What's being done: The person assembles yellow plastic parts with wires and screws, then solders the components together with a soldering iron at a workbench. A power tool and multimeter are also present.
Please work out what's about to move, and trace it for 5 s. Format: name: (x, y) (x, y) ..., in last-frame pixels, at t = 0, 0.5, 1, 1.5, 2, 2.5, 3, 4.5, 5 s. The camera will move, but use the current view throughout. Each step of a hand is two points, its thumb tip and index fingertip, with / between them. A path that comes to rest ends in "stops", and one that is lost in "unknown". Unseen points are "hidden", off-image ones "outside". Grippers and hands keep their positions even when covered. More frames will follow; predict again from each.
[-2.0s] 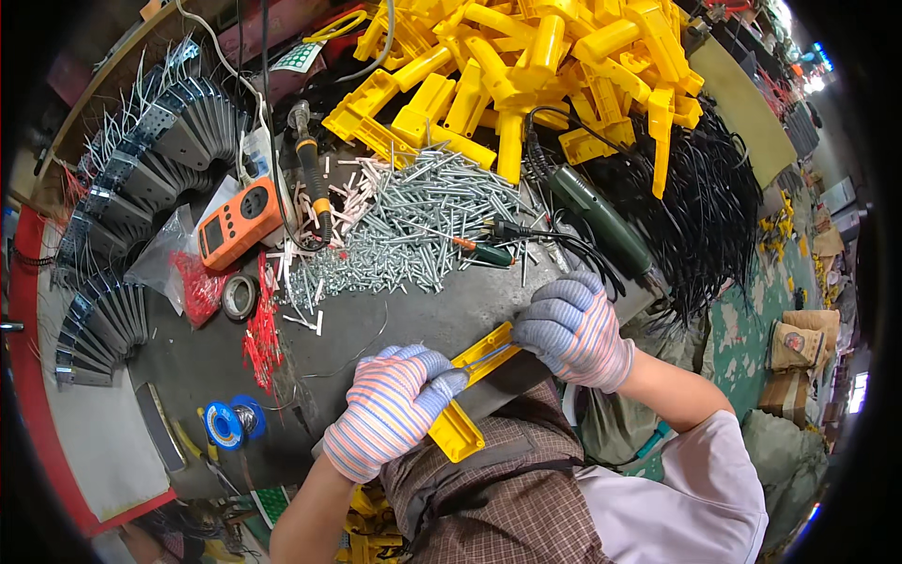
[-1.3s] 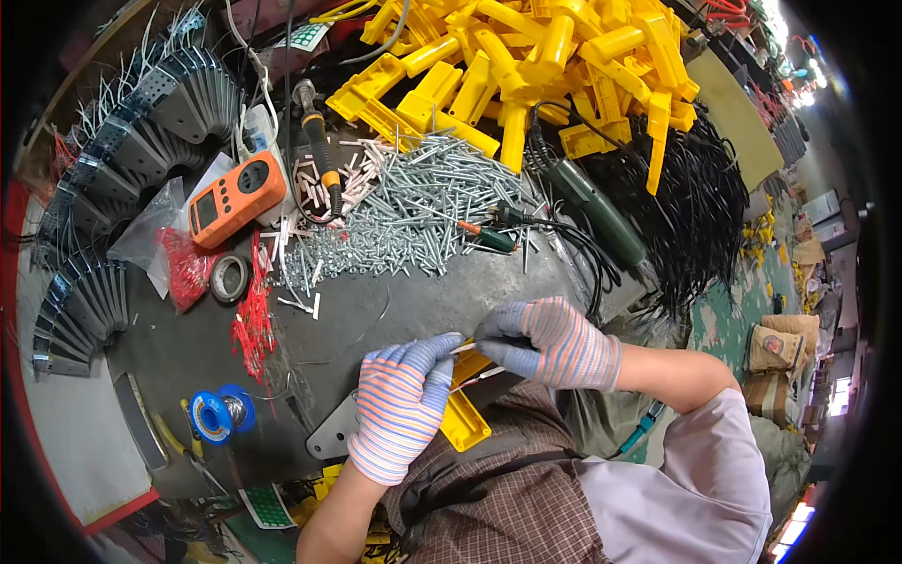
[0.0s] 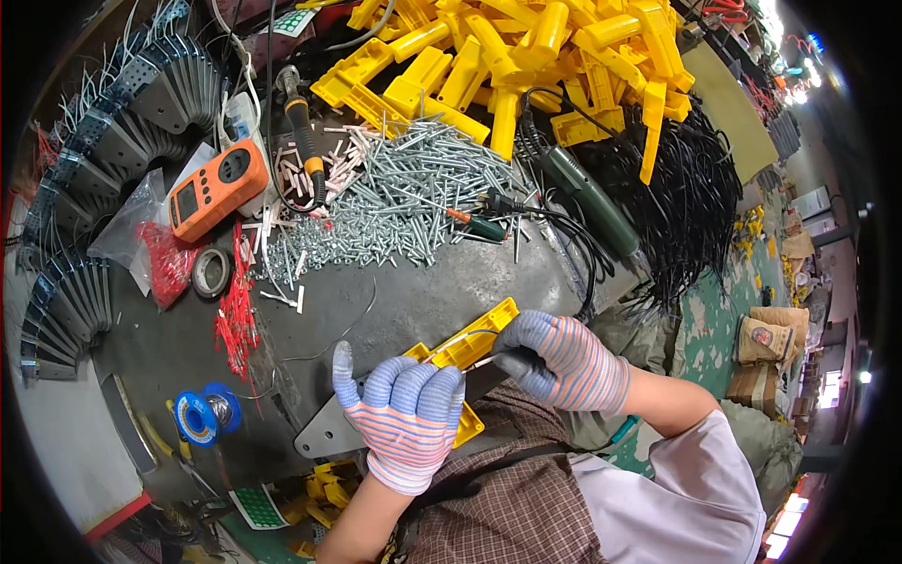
yellow housing half with metal heating plate: (448, 361) (448, 359) (438, 395) (436, 393) (436, 392) (440, 381) (446, 382) (406, 393) (436, 372)
small green and orange screwdriver: (476, 226) (476, 226) (476, 226) (476, 226) (476, 226) (472, 220) (513, 350) hidden hidden
left hand: (455, 382)/(448, 378) (450, 386)/(453, 379) (436, 360)/(423, 353) (428, 366)/(420, 352) (425, 358)/(412, 343) (422, 355)/(407, 344) (424, 352)/(410, 343) (515, 410)/(522, 339) (428, 416)/(370, 366)
right hand: (501, 365)/(499, 350) (489, 375)/(489, 359) (464, 401)/(457, 381) (453, 383)/(457, 366) (457, 396)/(454, 376) (484, 228)/(491, 210) (550, 371)/(529, 355) (514, 385)/(500, 370) (491, 230)/(465, 206)

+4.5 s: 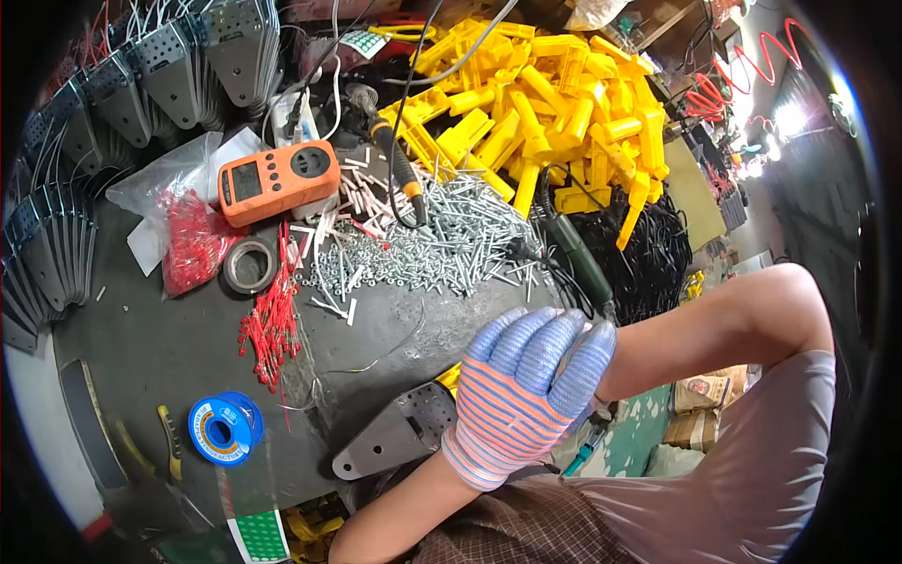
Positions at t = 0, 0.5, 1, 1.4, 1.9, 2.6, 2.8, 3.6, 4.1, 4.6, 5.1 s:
yellow housing half with metal heating plate: (423, 409) (452, 389) (425, 403) (392, 409) (402, 403) (399, 401) (406, 396) (411, 390) (412, 390) (424, 387) (426, 388)
yellow plastic housing cover: (413, 117) (413, 117) (413, 117) (413, 117) (413, 117) (413, 117) (413, 117) (413, 117) (452, 73) (563, 197) (550, 362)
black power cord with plug: (561, 279) (561, 279) (564, 298) (561, 288) (562, 281) (575, 280) (579, 286) (586, 281) stops
left hand: (580, 385)/(603, 324) (464, 423)/(420, 374) (440, 436)/(413, 382) (408, 443)/(378, 389) (433, 430)/(393, 365) (451, 442)/(454, 430) (450, 427)/(452, 418) (430, 420)/(444, 374) (430, 417)/(444, 371) stops
right hand: (525, 397)/(512, 385) (525, 266)/(503, 245) (564, 363)/(564, 345) (523, 352)/(519, 334) (523, 348)/(508, 336) (520, 362)/(508, 342) (468, 386)/(468, 369) (436, 174)/(441, 163) (429, 91)/(431, 85) (504, 232)/(503, 209) (484, 347)/(480, 329)

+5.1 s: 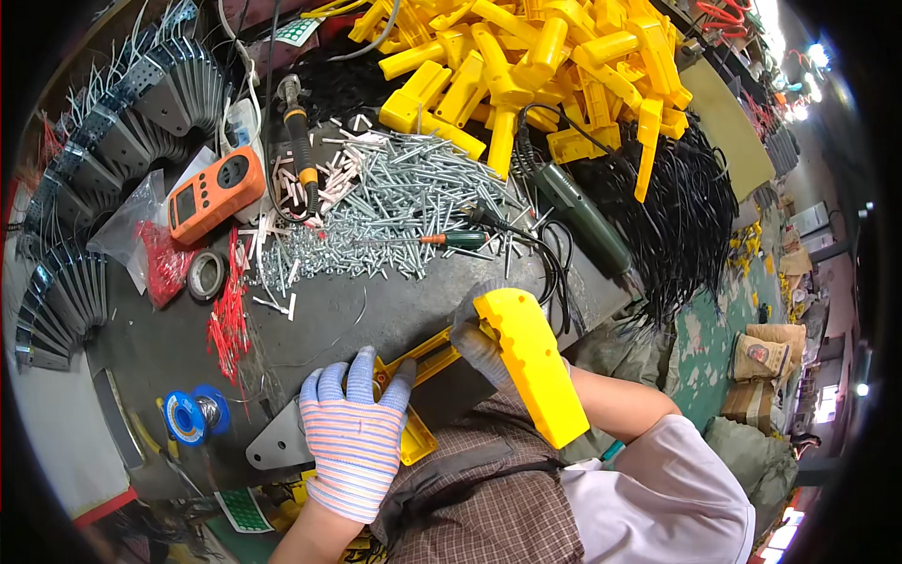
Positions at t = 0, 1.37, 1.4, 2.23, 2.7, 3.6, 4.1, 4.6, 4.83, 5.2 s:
yellow housing half with metal heating plate: (389, 384) (348, 409) stops
yellow plastic housing cover: (528, 360) (405, 390) stops
left hand: (395, 411)/(402, 367) (459, 441)/(439, 417) (459, 442)/(439, 418) (343, 281)/(339, 264) (341, 292)/(337, 278) (354, 433)/(340, 421) (383, 462)/(369, 456) (419, 465)/(411, 458) (428, 470)/(432, 458) (436, 473)/(439, 461)
right hand: (444, 342)/(446, 319) (409, 358)/(391, 329) (391, 355)/(376, 325) (388, 271)/(386, 263) (389, 280)/(379, 272) (384, 282)/(373, 265) (401, 278)/(385, 272) (472, 439)/(476, 431) (469, 447)/(468, 437) (464, 449)/(462, 433)

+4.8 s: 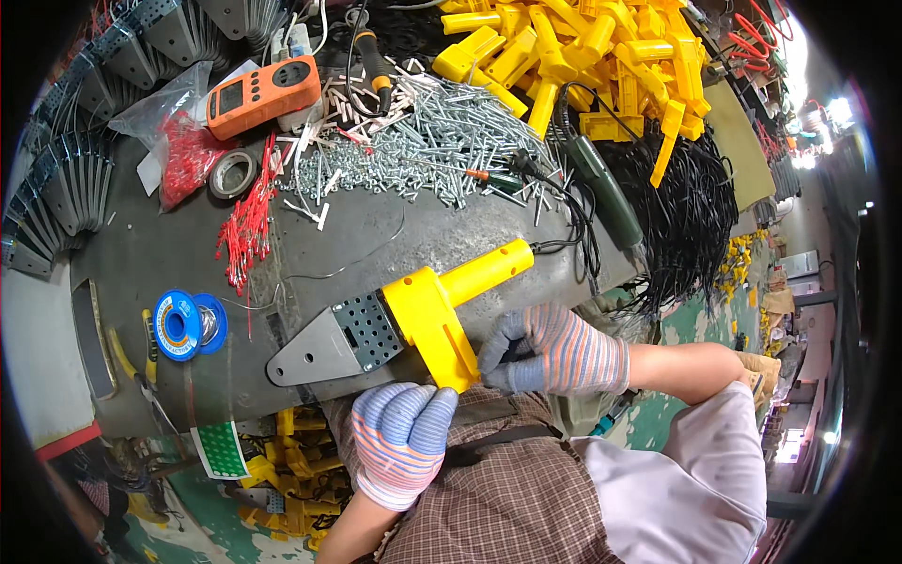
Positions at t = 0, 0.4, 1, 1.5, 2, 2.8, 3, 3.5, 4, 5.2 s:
yellow housing half with metal heating plate: (371, 330) (371, 330) (369, 327) (376, 321) (376, 321) (380, 325) (376, 330) (339, 319) (360, 353) (359, 351)
yellow plastic housing cover: (435, 310) (435, 310) (437, 333) (436, 312) (436, 312) (432, 314) (441, 332) (449, 324) (421, 332) (418, 329)
left hand: (440, 412)/(451, 393) (447, 416)/(459, 397) (472, 405)/(458, 381) (361, 225)/(359, 207) (389, 211)/(398, 194) (412, 210)/(418, 197) (486, 250)/(483, 243) (482, 297)/(483, 263) (471, 205)/(477, 194) (425, 266)/(437, 247)
right hand: (493, 382)/(490, 374) (490, 382)/(488, 367) (408, 314)/(403, 282) (422, 206)/(418, 199) (523, 291)/(530, 266) (517, 298)/(514, 275) (516, 301)/(516, 279) (516, 309)/(512, 288) (547, 211)/(533, 201) (479, 345)/(474, 323)

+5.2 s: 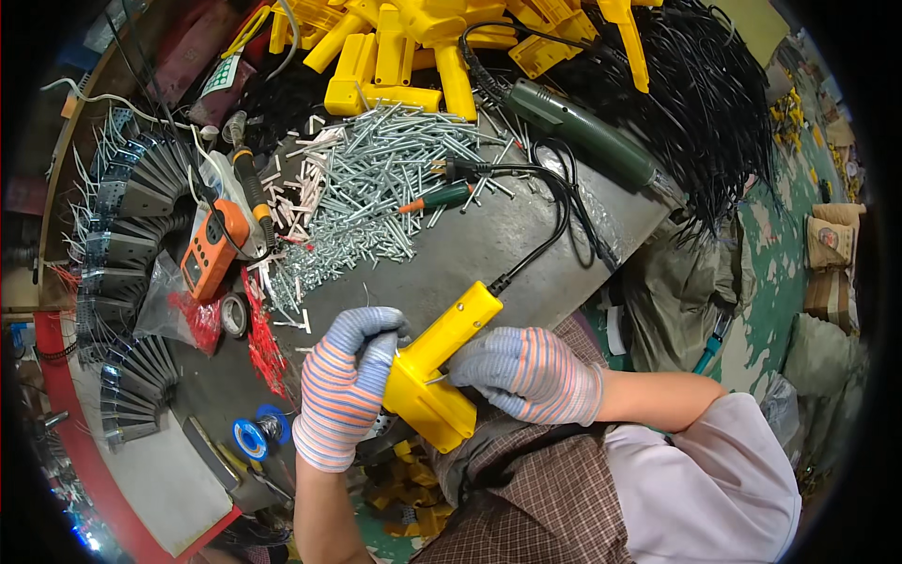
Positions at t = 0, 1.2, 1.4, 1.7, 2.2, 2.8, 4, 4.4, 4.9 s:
yellow housing half with metal heating plate: (379, 416) (349, 411) (372, 402) (382, 403) (391, 406) (390, 401) (415, 383) (396, 365) (369, 341)
yellow plastic housing cover: (427, 378) (452, 355) (479, 318) (487, 308) (501, 305) (498, 298) (463, 348) (455, 336) (436, 297)
dark green electric screwdriver: (581, 137) (559, 123) (565, 123) (627, 117) (496, 298) (572, 364) (488, 447) (444, 264) (439, 558)
left hand: (388, 343)/(391, 320) (459, 359)/(427, 330) (475, 344)/(444, 301) (480, 338)/(444, 301) (474, 344)/(450, 306) (470, 333)/(447, 299) (478, 427)/(461, 402) (472, 411)/(450, 388) (446, 386)/(425, 353)
right hand: (474, 388)/(456, 375) (594, 165)/(585, 114) (586, 167)/(576, 104) (535, 238)/(535, 181) (425, 359)/(435, 263) (471, 387)/(463, 314) (393, 384)/(390, 356) (389, 358)/(371, 339) (430, 481)/(385, 449)

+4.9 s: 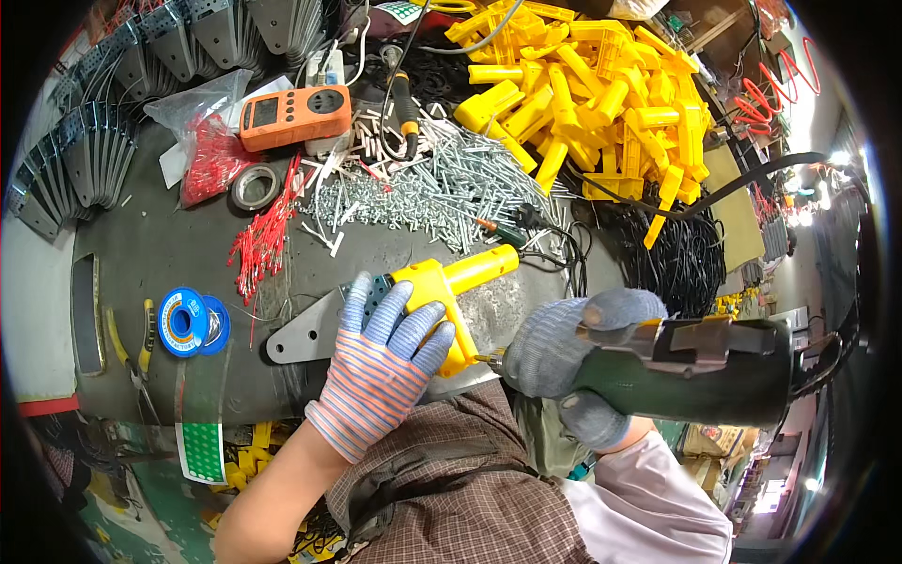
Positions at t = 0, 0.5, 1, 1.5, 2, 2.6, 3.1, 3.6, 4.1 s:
yellow housing half with metal heating plate: (369, 302) (389, 318) (404, 316) (400, 323) (426, 347) (408, 356) (393, 362) (396, 363) (404, 363)
yellow plastic housing cover: (444, 300) (445, 303) (452, 303) (443, 305) (457, 336) (456, 351) stops
dark green electric screwdriver: (672, 371) (631, 363) (631, 439) (603, 372) (642, 250) (596, 308) (588, 307) stops
left hand: (423, 378)/(448, 332) (406, 338)/(386, 275) (417, 339)/(399, 276) (415, 344)/(396, 279) (436, 370)/(423, 305) (435, 380)/(404, 321) (422, 385)/(391, 324) (429, 383)/(392, 323) (439, 385)/(394, 323)
right hand: (567, 386)/(550, 345) (547, 411)/(530, 364) (483, 449)/(489, 400) (523, 390)/(488, 376) (563, 421)/(492, 350) (648, 269)/(618, 246) (638, 276)/(607, 247) (634, 278)/(610, 253) (630, 276)/(608, 254)

